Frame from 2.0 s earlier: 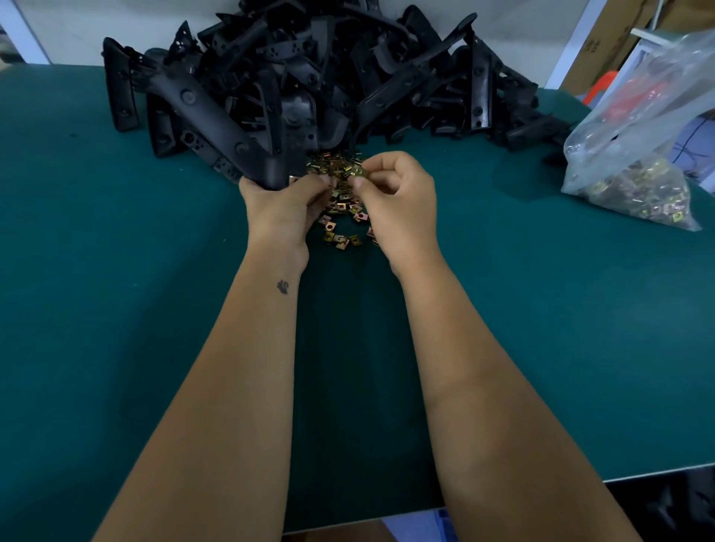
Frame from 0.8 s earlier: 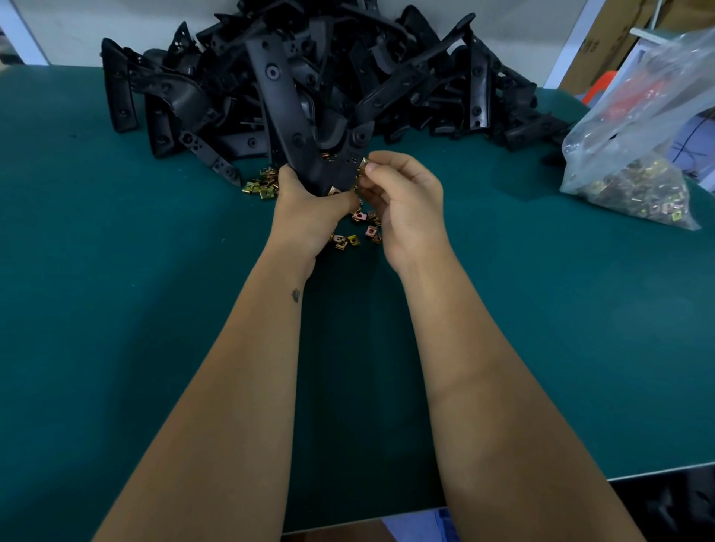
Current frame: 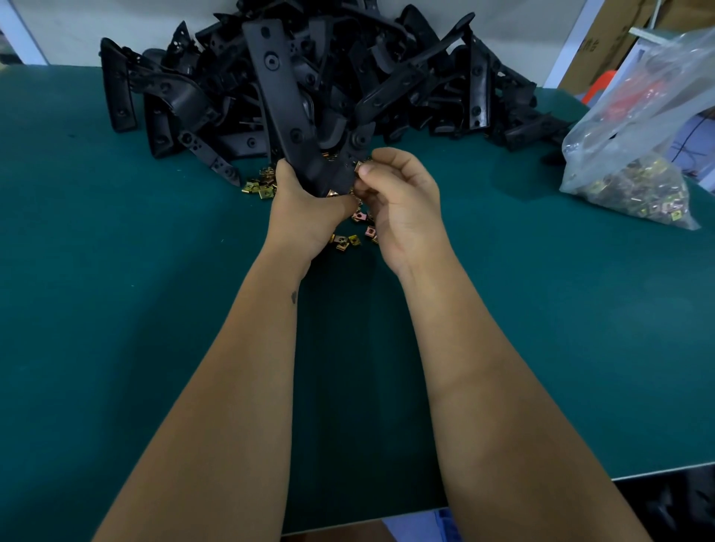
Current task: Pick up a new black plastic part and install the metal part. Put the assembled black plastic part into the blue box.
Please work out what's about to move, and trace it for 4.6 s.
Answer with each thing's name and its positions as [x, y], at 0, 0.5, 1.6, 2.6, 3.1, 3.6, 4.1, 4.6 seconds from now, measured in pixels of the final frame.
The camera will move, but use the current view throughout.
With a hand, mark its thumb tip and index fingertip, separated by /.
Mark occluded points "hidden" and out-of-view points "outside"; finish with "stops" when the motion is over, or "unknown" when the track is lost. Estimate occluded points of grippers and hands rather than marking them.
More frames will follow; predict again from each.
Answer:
black plastic bracket: [298, 134] [297, 134] [297, 138] [295, 171] [293, 169] [312, 147] [496, 199] outside
brass metal clip: [359, 167] [357, 167] [349, 162] [368, 159] [365, 151] [369, 100] [589, 139] outside
left hand: [356, 199]/[322, 171] [357, 200]/[321, 169] [361, 200]/[324, 168] [339, 192]/[343, 173] [332, 180]/[345, 172] [331, 147]/[328, 147] [517, 195]/[519, 195] outside
right hand: [358, 176]/[369, 159] [356, 176]/[374, 166] [352, 172]/[379, 170] [349, 160]/[356, 167] [348, 158]/[360, 148] [368, 162]/[383, 178] [530, 193]/[546, 186] outside

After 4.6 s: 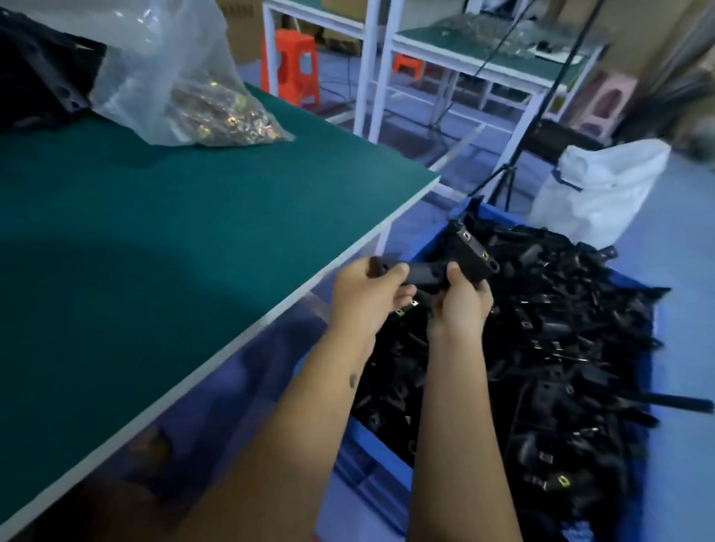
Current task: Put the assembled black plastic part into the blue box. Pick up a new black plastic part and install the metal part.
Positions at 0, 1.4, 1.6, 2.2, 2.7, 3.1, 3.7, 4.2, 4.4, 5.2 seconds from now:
left hand: [400, 269]/[401, 271] [362, 245]/[395, 238] [206, 201]/[232, 197] outside outside outside outside outside outside outside

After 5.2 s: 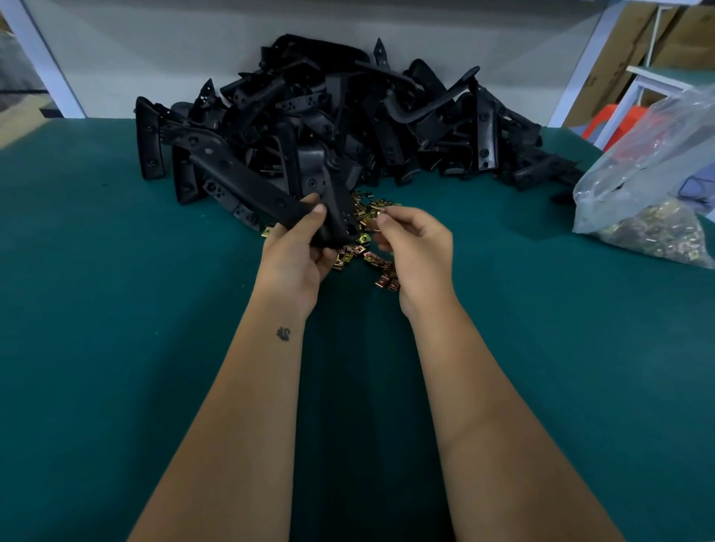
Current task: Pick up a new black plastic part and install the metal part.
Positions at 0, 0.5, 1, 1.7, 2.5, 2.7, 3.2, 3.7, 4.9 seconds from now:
black plastic bracket: [285, 206] [308, 211] [308, 210] [304, 210] [322, 205] [326, 206] [326, 204] [323, 203] [251, 218]
brass metal clip: [379, 211] [392, 205] [384, 207] [375, 207] [381, 208] [383, 210] [383, 205] [374, 208] [291, 185]
left hand: [322, 209]/[319, 200] [358, 220]/[336, 200] [354, 223]/[326, 214] [355, 222]/[334, 209] [363, 230]/[340, 196] [366, 235]/[343, 198] [370, 234]/[346, 198] [376, 243]/[348, 199] [303, 209]/[276, 219]
right hand: [380, 219]/[380, 211] [387, 213]/[389, 201] [383, 219]/[388, 207] [375, 218]/[381, 196] [383, 214]/[384, 202] [384, 217]/[387, 205] [382, 210]/[379, 212] [373, 210]/[376, 219] [358, 253]/[356, 245]

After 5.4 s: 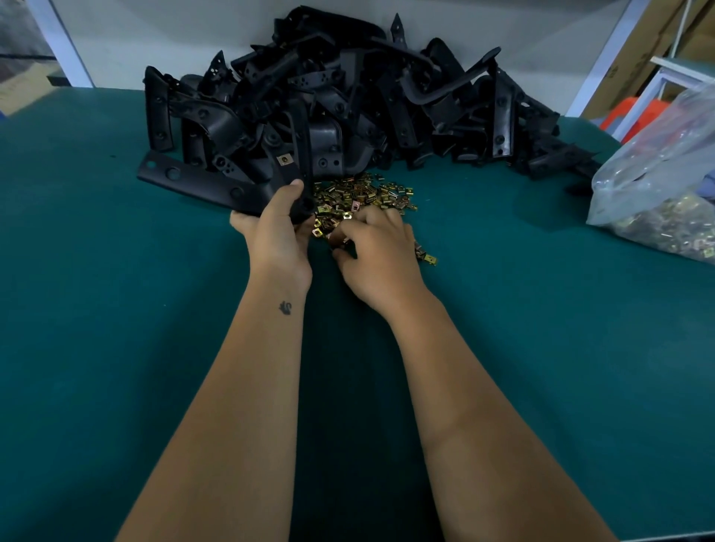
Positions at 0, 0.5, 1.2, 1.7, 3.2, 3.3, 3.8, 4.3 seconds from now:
black plastic bracket: [240, 193] [271, 184] [274, 185] [271, 184] [304, 174] [301, 177] [298, 190] [297, 192]
brass metal clip: [285, 160] [320, 163] [322, 167] [321, 167] [359, 156] [359, 156] [350, 159] [351, 161]
brass metal clip: hidden [355, 205] [356, 206] [365, 200] [372, 193] [373, 192] [370, 192] [365, 197]
left hand: [298, 184]/[258, 193] [341, 199]/[294, 191] [348, 207]/[301, 191] [346, 206]/[298, 189] [348, 193]/[337, 181] [351, 195]/[340, 183] [350, 200]/[347, 191] [350, 204]/[346, 191]
right hand: [334, 246]/[333, 235] [357, 213]/[354, 198] [357, 214]/[353, 202] [367, 209]/[370, 190] [373, 199]/[374, 193] [374, 196]/[374, 191] [356, 211]/[368, 186] [357, 208]/[365, 193]

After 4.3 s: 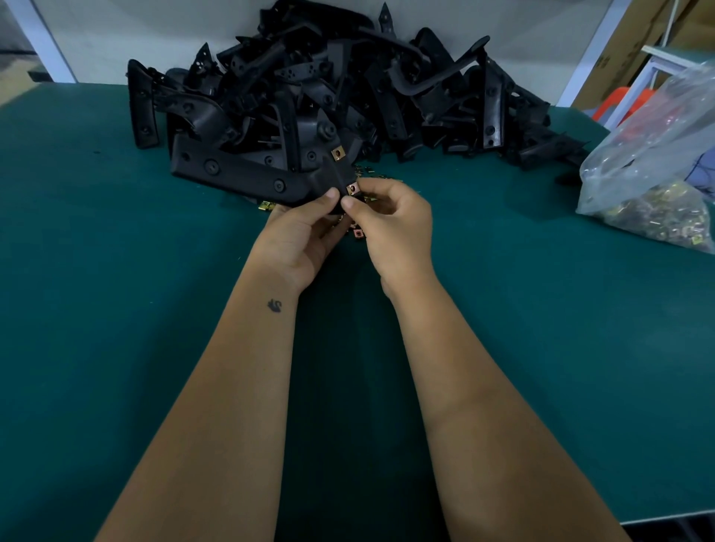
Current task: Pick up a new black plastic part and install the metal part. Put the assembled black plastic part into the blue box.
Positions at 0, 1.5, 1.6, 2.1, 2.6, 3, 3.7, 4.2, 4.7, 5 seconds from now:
black plastic bracket: [284, 186] [292, 180] [312, 180] [432, 238] outside outside hidden hidden hidden hidden
brass metal clip: [338, 153] [335, 128] [360, 134] [478, 184] outside outside hidden hidden hidden hidden
brass metal clip: [353, 189] [361, 157] [384, 158] [510, 207] outside outside hidden hidden hidden hidden
left hand: [338, 197]/[334, 183] [337, 177]/[352, 179] [355, 180]/[356, 184] [445, 226]/[454, 236] outside outside outside [529, 286]/[548, 303] [326, 193]/[351, 185] [327, 187]/[324, 159]
right hand: [346, 201]/[353, 185] [348, 185]/[356, 181] [358, 185]/[364, 186] [464, 231]/[463, 223] outside outside outside [549, 209]/[542, 202] [427, 214]/[417, 206] [407, 213]/[410, 216]

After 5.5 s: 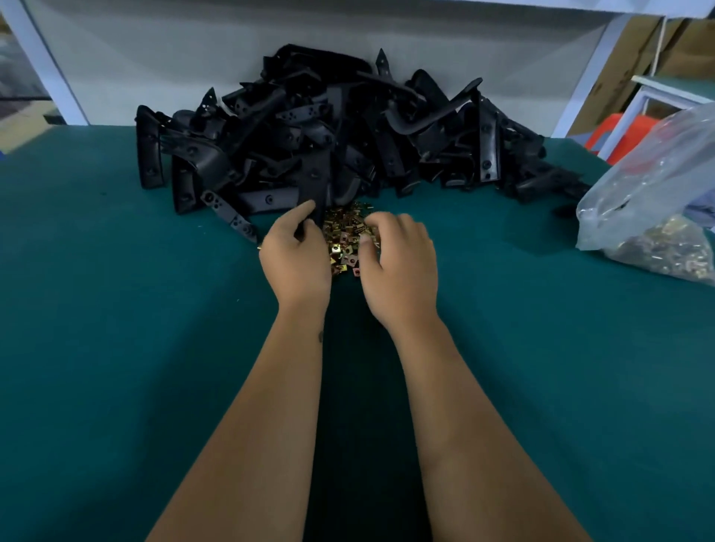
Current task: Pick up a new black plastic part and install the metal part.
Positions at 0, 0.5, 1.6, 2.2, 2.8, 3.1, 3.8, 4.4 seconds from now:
black plastic bracket: [314, 187] [375, 216] [399, 215] [373, 211] [335, 191] [285, 211] [258, 213] [252, 221]
left hand: [302, 222]/[305, 196] [294, 237]/[320, 218] [348, 237]/[361, 229] [355, 213]/[367, 194] [362, 216]/[355, 223] [332, 210]/[347, 215] [292, 217]/[292, 229] [307, 231]/[308, 230]
right hand: [367, 233]/[369, 219] [410, 218]/[434, 200] [409, 224]/[417, 228] [363, 238]/[361, 196] [369, 216]/[346, 224] [370, 225]/[358, 242] [331, 253]/[361, 230] [353, 249]/[343, 237]

